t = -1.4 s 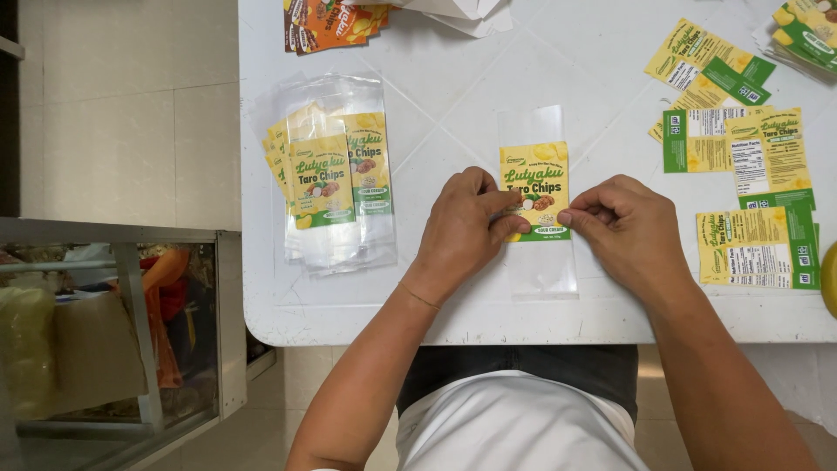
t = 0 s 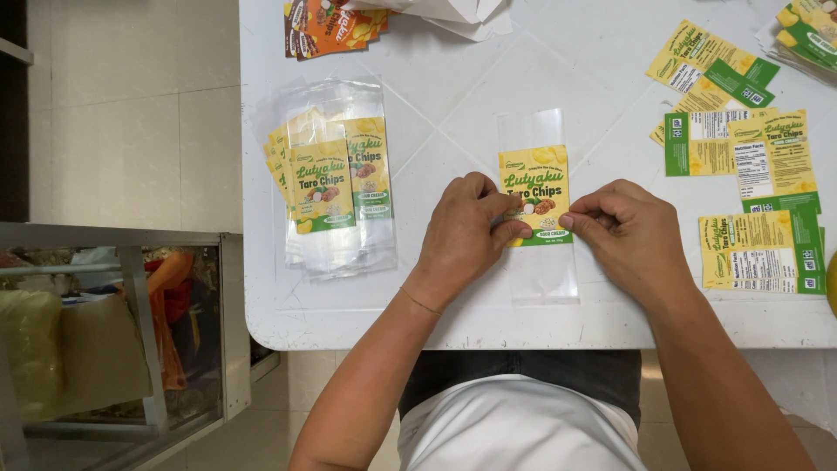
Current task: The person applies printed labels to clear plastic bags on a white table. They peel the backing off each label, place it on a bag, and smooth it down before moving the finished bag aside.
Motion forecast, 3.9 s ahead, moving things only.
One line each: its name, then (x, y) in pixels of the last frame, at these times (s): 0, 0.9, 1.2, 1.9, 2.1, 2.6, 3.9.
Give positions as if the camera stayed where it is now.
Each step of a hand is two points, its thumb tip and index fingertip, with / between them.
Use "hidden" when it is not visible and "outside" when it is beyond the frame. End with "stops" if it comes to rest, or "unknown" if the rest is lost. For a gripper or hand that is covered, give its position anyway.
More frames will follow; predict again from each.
left hand: (527, 226)/(518, 200) (526, 225)/(519, 200) (527, 226)/(519, 201) (526, 226)/(521, 209) (526, 226)/(521, 208) (526, 228)/(521, 206) (359, 201)/(261, 158)

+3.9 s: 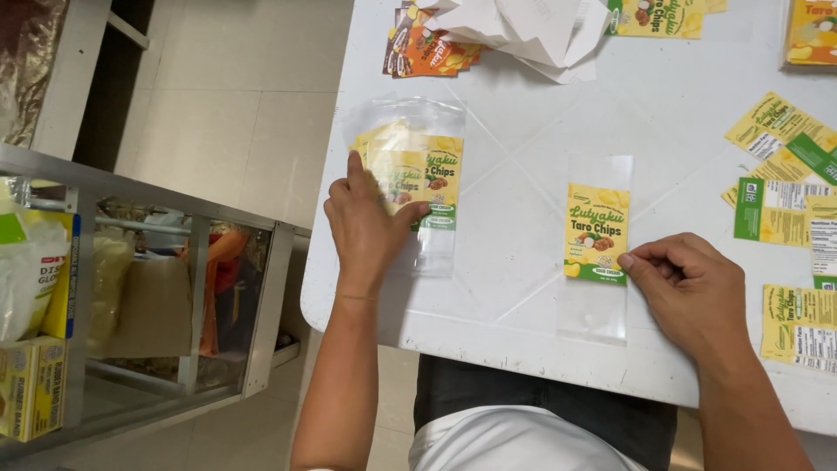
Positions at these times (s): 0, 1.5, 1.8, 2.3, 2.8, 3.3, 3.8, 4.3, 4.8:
bunch of labeled clear bags: (408, 183) (338, 166) (354, 172) (397, 179) (461, 202) (505, 206) (468, 190) (475, 196) (475, 196)
single labeled clear bag: hidden (408, 167) (408, 167) (408, 167) (408, 167) (408, 167) (408, 167) (408, 167) (388, 171)
left hand: (427, 208)/(349, 154) (353, 203)/(315, 155) (347, 202)/(360, 173) (390, 203)/(393, 174) (468, 231)/(426, 187) (506, 230)/(465, 187) (473, 213)/(419, 165) (403, 182)/(387, 172) (408, 196)/(365, 168)

